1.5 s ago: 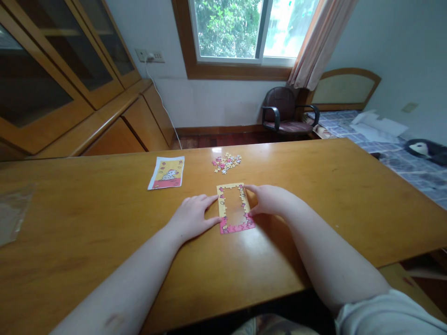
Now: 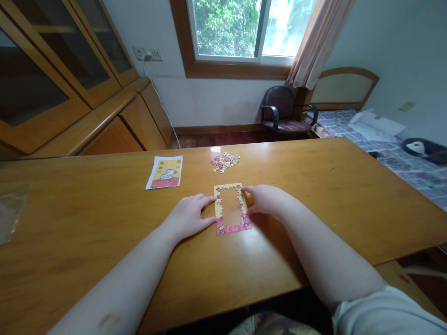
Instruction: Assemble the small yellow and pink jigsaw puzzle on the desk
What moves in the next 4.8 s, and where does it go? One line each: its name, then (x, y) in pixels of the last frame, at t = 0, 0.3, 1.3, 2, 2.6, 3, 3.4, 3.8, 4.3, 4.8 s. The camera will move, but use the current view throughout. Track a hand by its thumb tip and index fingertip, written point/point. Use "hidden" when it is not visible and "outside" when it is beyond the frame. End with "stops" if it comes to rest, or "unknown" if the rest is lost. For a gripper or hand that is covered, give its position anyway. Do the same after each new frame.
left hand: (217, 217)/(216, 200) (216, 215)/(217, 198) (216, 215)/(217, 199) (216, 213)/(217, 203) (214, 209)/(215, 201) (208, 199)/(206, 204) (204, 174)/(203, 180) (208, 175)/(213, 168) (215, 177)/(214, 169) (219, 178)/(222, 172)
right hand: (249, 215)/(242, 190) (247, 211)/(240, 187) (242, 203)/(241, 190) (241, 197)/(240, 191) (239, 191)/(240, 187) (242, 174)/(246, 177) (240, 166)/(244, 171) (224, 184)/(221, 171) (229, 173)/(230, 166) (224, 181)/(225, 167)

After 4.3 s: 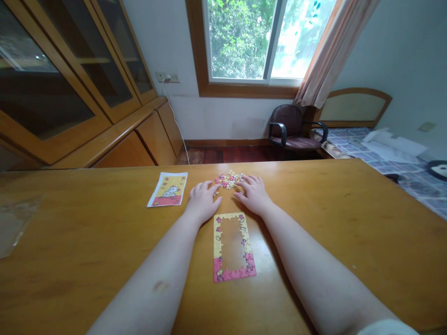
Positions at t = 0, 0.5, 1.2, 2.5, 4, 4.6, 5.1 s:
left hand: (219, 197)/(219, 187) (223, 198)/(227, 191) (224, 199)/(220, 188) (230, 203)/(226, 189) (223, 196)/(221, 187) stops
right hand: (234, 194)/(235, 185) (228, 202)/(230, 186) (236, 190)/(235, 190) (232, 193)/(234, 187) (244, 184)/(245, 182) (249, 186)/(246, 182) (242, 189)/(239, 185)

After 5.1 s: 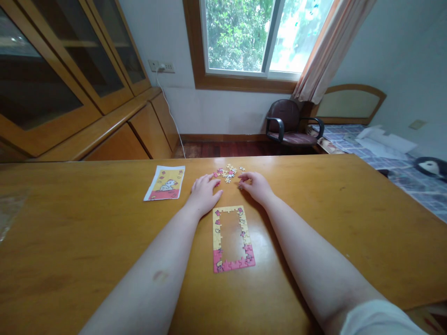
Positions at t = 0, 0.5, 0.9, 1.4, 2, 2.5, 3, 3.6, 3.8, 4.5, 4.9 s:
bunch of yellow puzzle pieces: (240, 172) (240, 172) (240, 172) (243, 173) hidden hidden (250, 175) stops
left hand: (221, 190)/(219, 183) (221, 190)/(219, 183) (220, 190)/(219, 183) (220, 190)/(219, 183) (225, 194)/(223, 183) (228, 196)/(226, 183) (225, 191)/(222, 182) stops
right hand: (241, 183)/(238, 179) (245, 183)/(243, 182) (243, 180)/(241, 178) (253, 177)/(249, 173) (230, 192)/(230, 172) (231, 184)/(230, 175) (230, 188)/(227, 188) (231, 181)/(231, 169) (234, 180)/(233, 172) (248, 173)/(244, 172) (250, 174)/(244, 175)

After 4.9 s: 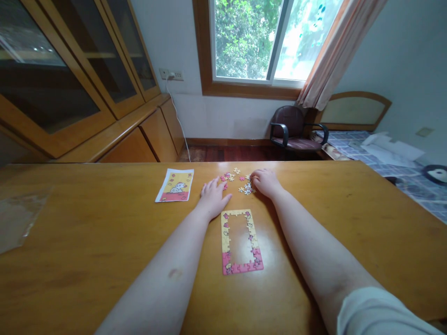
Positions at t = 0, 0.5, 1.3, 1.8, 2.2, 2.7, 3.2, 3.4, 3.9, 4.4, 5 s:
right hand: (256, 178)/(251, 179) (255, 181)/(249, 183) (247, 180)/(243, 176) (239, 185)/(233, 182) (228, 189)/(227, 177) (229, 191)/(226, 181) (228, 196)/(225, 188) (231, 192)/(227, 189) (251, 173)/(254, 180) (236, 180)/(235, 172) (253, 175)/(248, 174)

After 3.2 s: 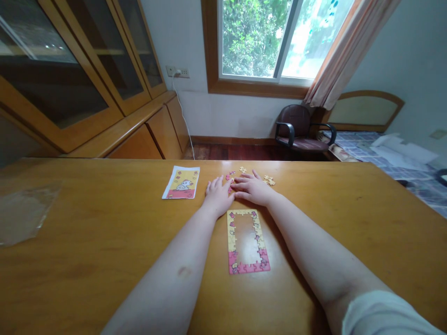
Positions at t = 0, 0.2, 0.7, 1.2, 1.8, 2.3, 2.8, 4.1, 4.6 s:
bunch of pink puzzle pieces: (230, 181) (230, 181) (230, 181) (230, 181) (230, 181) (230, 181) (228, 183) (234, 191) hidden
left hand: (235, 193)/(230, 180) (234, 193)/(230, 181) (235, 194)/(231, 182) (235, 193)/(231, 182) (232, 189)/(230, 179) (232, 189)/(229, 179) (223, 187)/(220, 177) (234, 192)/(239, 186) (241, 200)/(246, 190)
right hand: (234, 195)/(230, 187) (236, 191)/(233, 188) (257, 172)/(259, 179) (241, 179)/(240, 171) (259, 174)/(254, 173) (262, 200)/(261, 185) (231, 184)/(230, 177) (235, 196)/(233, 179) (255, 202)/(256, 188)

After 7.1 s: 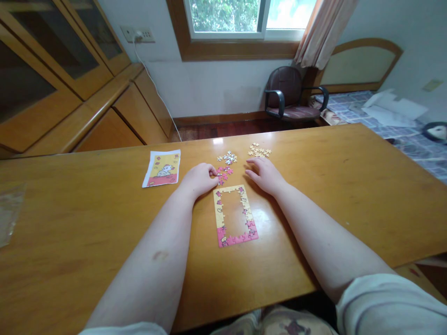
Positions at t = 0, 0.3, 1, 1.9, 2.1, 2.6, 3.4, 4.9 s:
yellow and pink puzzle border: (235, 215) (235, 215) (235, 215) (234, 209) (234, 209) stops
bunch of pink puzzle pieces: (223, 174) (223, 174) (229, 169) stops
single pink puzzle piece: hidden hidden hidden hidden hidden hidden (226, 170) (228, 215)
left hand: (216, 179)/(216, 178) (216, 181)/(216, 181) (219, 179)/(218, 176) (222, 180)/(218, 178) (221, 181)/(218, 178) (220, 179)/(218, 177) (228, 177)/(222, 173) (213, 185)/(229, 175)
right hand: (246, 171)/(244, 162) (247, 168)/(244, 164) (236, 179)/(236, 178) (234, 188)/(233, 188) (234, 185)/(234, 185) (235, 185)/(233, 185) (233, 186)/(231, 174) (232, 219)/(232, 214)

